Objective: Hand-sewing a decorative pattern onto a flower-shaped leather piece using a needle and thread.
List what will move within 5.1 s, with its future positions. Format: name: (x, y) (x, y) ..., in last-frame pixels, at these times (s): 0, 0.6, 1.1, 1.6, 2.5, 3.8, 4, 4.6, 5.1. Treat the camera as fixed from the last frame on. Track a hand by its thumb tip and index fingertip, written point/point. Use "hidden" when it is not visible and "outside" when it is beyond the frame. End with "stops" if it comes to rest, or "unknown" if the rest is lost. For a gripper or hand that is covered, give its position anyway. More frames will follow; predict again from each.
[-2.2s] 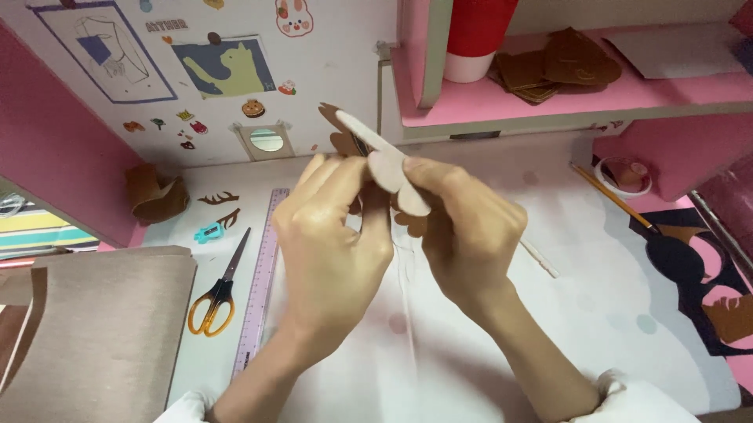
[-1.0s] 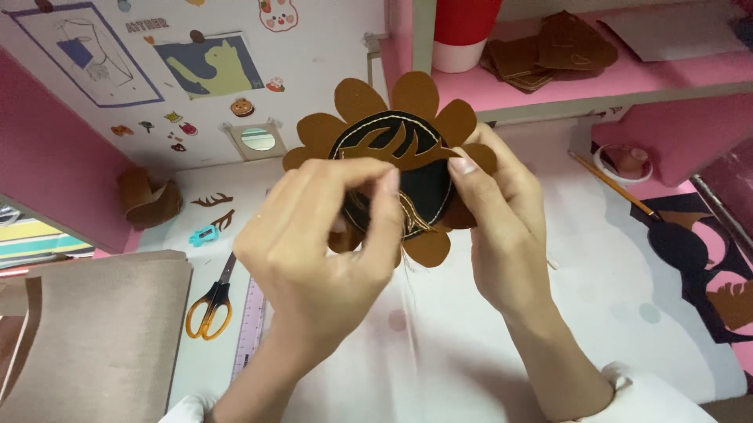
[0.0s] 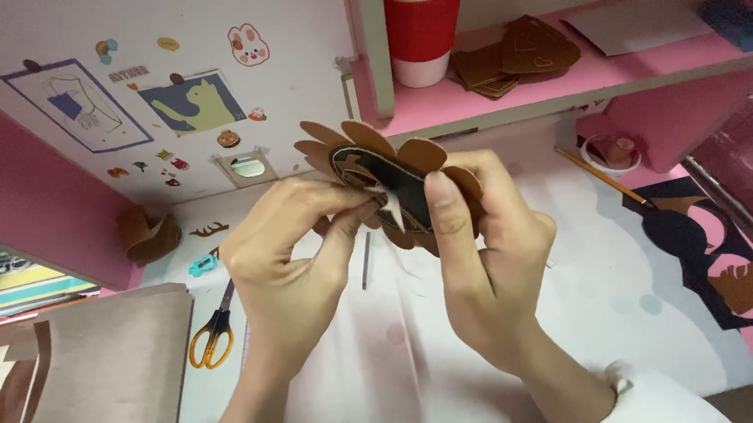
brown flower-shaped leather piece: (388, 188) (387, 184) (432, 134) (370, 172) (367, 186) (332, 185) (323, 189) (348, 187) (369, 195)
sewing needle with thread: (381, 199) (379, 189) (377, 231) (348, 176) (333, 189) hidden hidden hidden hidden
left hand: (357, 195)/(371, 205) (364, 195)/(374, 207) (358, 237)/(363, 252) (338, 181)/(344, 190) (308, 201)/(322, 202) (323, 218)/(336, 236) (322, 220)/(335, 225) (342, 206)/(350, 200) (353, 196)/(363, 209)
right hand: (439, 181)/(425, 185) (423, 184)/(410, 173) (441, 121)/(455, 123) (390, 174)/(401, 159) (396, 167)/(390, 164) (394, 205)/(360, 184) (388, 202)/(353, 188) (404, 188)/(373, 170) (402, 165)/(404, 161)

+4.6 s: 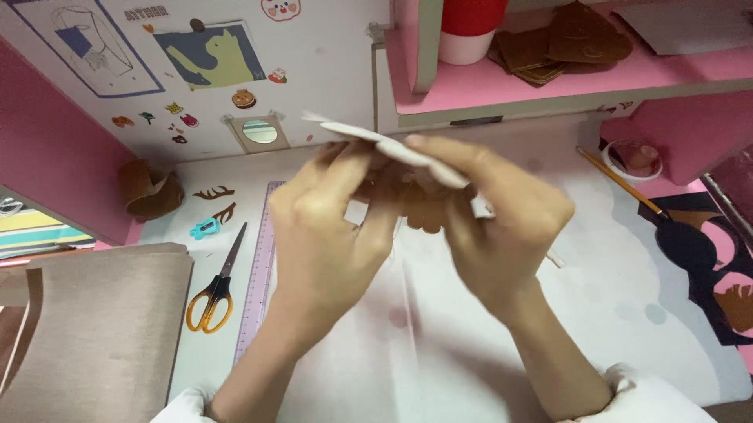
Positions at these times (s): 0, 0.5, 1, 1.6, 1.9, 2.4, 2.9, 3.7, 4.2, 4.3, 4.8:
brown flower-shaped leather piece: (391, 159) (412, 170) (381, 174) (446, 151) (456, 145) (509, 128) (512, 127) (487, 143) (422, 159) (420, 157) (405, 170)
sewing needle with thread: hidden hidden hidden (189, 92) (239, 88) (441, 162) (442, 165) hidden hidden hidden (440, 154)
left hand: (384, 179)/(394, 173) (397, 169)/(404, 184) (372, 152)/(389, 152) (189, 82)/(190, 85) (230, 84)/(234, 74) (412, 177)/(429, 171) (413, 177)/(432, 165) (400, 167)/(431, 160) (377, 176)/(399, 164) (368, 200)/(386, 182) (374, 202)/(350, 211)
right hand: (448, 167)/(422, 143) (455, 141)/(453, 138) (417, 156)/(414, 151) (473, 131)/(453, 127) (472, 127)/(457, 149) (455, 144)/(420, 142) (451, 154)/(419, 143) (449, 147)/(423, 139) (443, 132)/(446, 143) (452, 130)/(453, 133) (434, 139)/(433, 136)

